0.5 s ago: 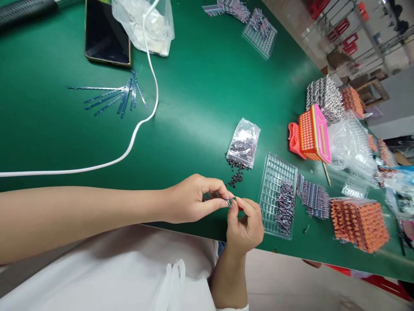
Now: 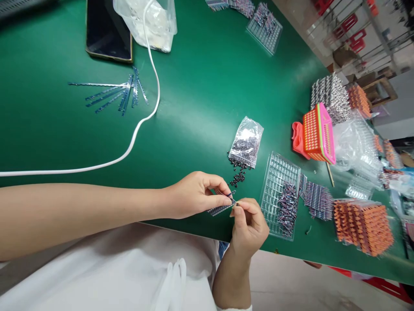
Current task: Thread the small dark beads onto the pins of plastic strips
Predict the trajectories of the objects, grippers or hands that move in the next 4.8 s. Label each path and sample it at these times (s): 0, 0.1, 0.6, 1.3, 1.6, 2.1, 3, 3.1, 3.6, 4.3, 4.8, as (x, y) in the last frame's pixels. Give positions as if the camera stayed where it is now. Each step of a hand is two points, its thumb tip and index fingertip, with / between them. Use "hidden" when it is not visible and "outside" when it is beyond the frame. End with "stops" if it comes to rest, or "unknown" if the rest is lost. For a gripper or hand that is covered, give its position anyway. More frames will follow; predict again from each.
bunch of blue-purple pinned strips: (221, 208) (220, 208) (221, 207) (214, 214) (212, 215) (213, 214) (218, 212) (218, 212) (217, 212) (218, 212) (216, 207)
left hand: (232, 202)/(229, 203) (232, 203)/(229, 204) (231, 204)/(229, 205) (230, 205)/(226, 206) (230, 206)/(225, 207) (228, 206)/(224, 209) (225, 207)/(218, 214) (226, 207)/(219, 214) (225, 207)/(218, 214) (224, 206)/(218, 216) (226, 201)/(221, 204)
right hand: (238, 206)/(236, 207) (237, 205)/(235, 207) (236, 206)/(235, 207) (234, 208)/(232, 208) (235, 206)/(231, 208) (232, 208)/(231, 208) (226, 210)/(227, 208) (226, 210)/(227, 208) (226, 210)/(226, 209) (225, 208)/(225, 207) (229, 203)/(229, 202)

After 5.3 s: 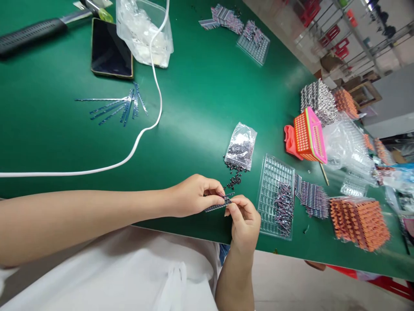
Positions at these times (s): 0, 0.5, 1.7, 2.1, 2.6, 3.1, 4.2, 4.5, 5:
bunch of blue-purple pinned strips: (217, 206) (215, 215) (214, 192) stops
left hand: (223, 201)/(222, 205) (224, 209)/(218, 215) (225, 184)/(220, 187) stops
right hand: (230, 204)/(230, 204) (229, 210)/(227, 210) (228, 198)/(225, 193) (226, 196)/(223, 191) (225, 197)/(222, 198) (228, 195)/(224, 196) (229, 198)/(225, 192) (226, 198)/(223, 193) (228, 196)/(225, 197)

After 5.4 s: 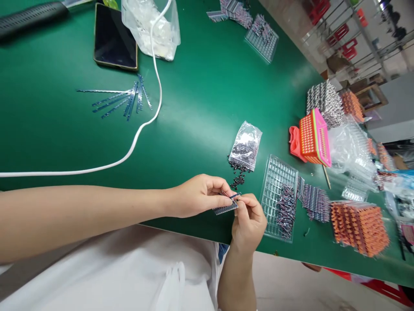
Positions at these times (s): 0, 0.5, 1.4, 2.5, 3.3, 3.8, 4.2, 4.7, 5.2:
bunch of blue-purple pinned strips: (225, 208) (223, 203) (225, 206) (224, 203) (224, 206) (224, 206) (223, 207) (221, 209) (217, 215)

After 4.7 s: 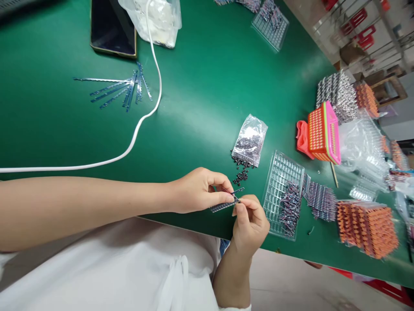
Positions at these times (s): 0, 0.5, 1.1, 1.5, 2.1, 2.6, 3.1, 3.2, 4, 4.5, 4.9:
single thin pinned strip: (237, 191) (235, 191) (235, 192) (234, 193) (233, 199) (232, 199) (231, 198) (231, 199) (235, 195) (234, 197) (232, 201)
left hand: (234, 199)/(232, 201) (234, 203)/(231, 203) (233, 201)/(228, 204) (231, 202)/(226, 206) (230, 206)/(224, 213) (230, 205)/(222, 213) (228, 204)/(222, 213) (228, 204)/(223, 214) (232, 200)/(229, 202) (229, 204)/(231, 202) (229, 202)/(227, 209)
right hand: (238, 203)/(239, 203) (239, 204)/(236, 205) (237, 204)/(237, 205) (234, 206)/(233, 205) (230, 209)/(229, 209) (230, 209)/(230, 207) (229, 208)/(229, 206) (229, 208)/(229, 207) (234, 206)/(236, 202) (238, 203)/(236, 202) (237, 206)/(233, 205)

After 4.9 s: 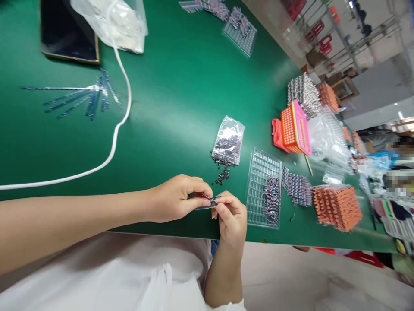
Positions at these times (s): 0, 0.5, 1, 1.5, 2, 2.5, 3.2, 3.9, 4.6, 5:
bunch of blue-purple pinned strips: (205, 206) (206, 197) (204, 194) (204, 189) (203, 188) (203, 188) (202, 187) (202, 190) (210, 203) (212, 206)
single thin pinned strip: (214, 200) (272, 200) (282, 188) hidden hidden hidden hidden hidden hidden hidden
left hand: (211, 201)/(210, 208) (215, 192)/(209, 197) (214, 187)/(209, 192) (213, 182)/(208, 186) (212, 180)/(207, 185) (212, 180)/(207, 185) (211, 179)/(207, 184) (211, 182)/(208, 186) (216, 197)/(214, 200) (217, 201)/(213, 204)
right hand: (220, 204)/(217, 204) (275, 207)/(273, 205) (284, 197)/(283, 193) (224, 191)/(222, 184) (219, 192)/(215, 182) (219, 192)/(216, 184) (219, 191)/(215, 183) (217, 187)/(214, 185) (221, 198)/(220, 194) (225, 199)/(225, 196)

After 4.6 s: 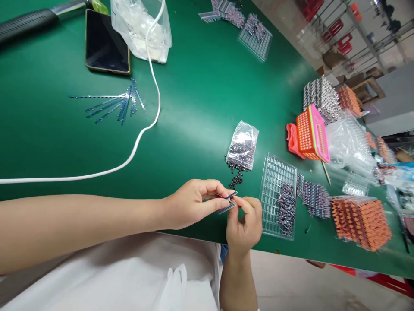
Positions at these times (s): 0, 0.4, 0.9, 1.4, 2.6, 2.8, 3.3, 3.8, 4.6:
bunch of blue-purple pinned strips: (225, 207) (227, 211) (226, 210) (223, 208) (222, 205) (221, 206) (220, 208) (218, 211) (215, 215)
right hand: (235, 203)/(234, 199) (238, 204)/(239, 202) (236, 203)/(238, 198) (237, 205)/(235, 205) (234, 205)/(233, 205) (235, 205)/(233, 205) (235, 205)/(234, 206) (234, 205)/(233, 207) (230, 208)/(228, 208)

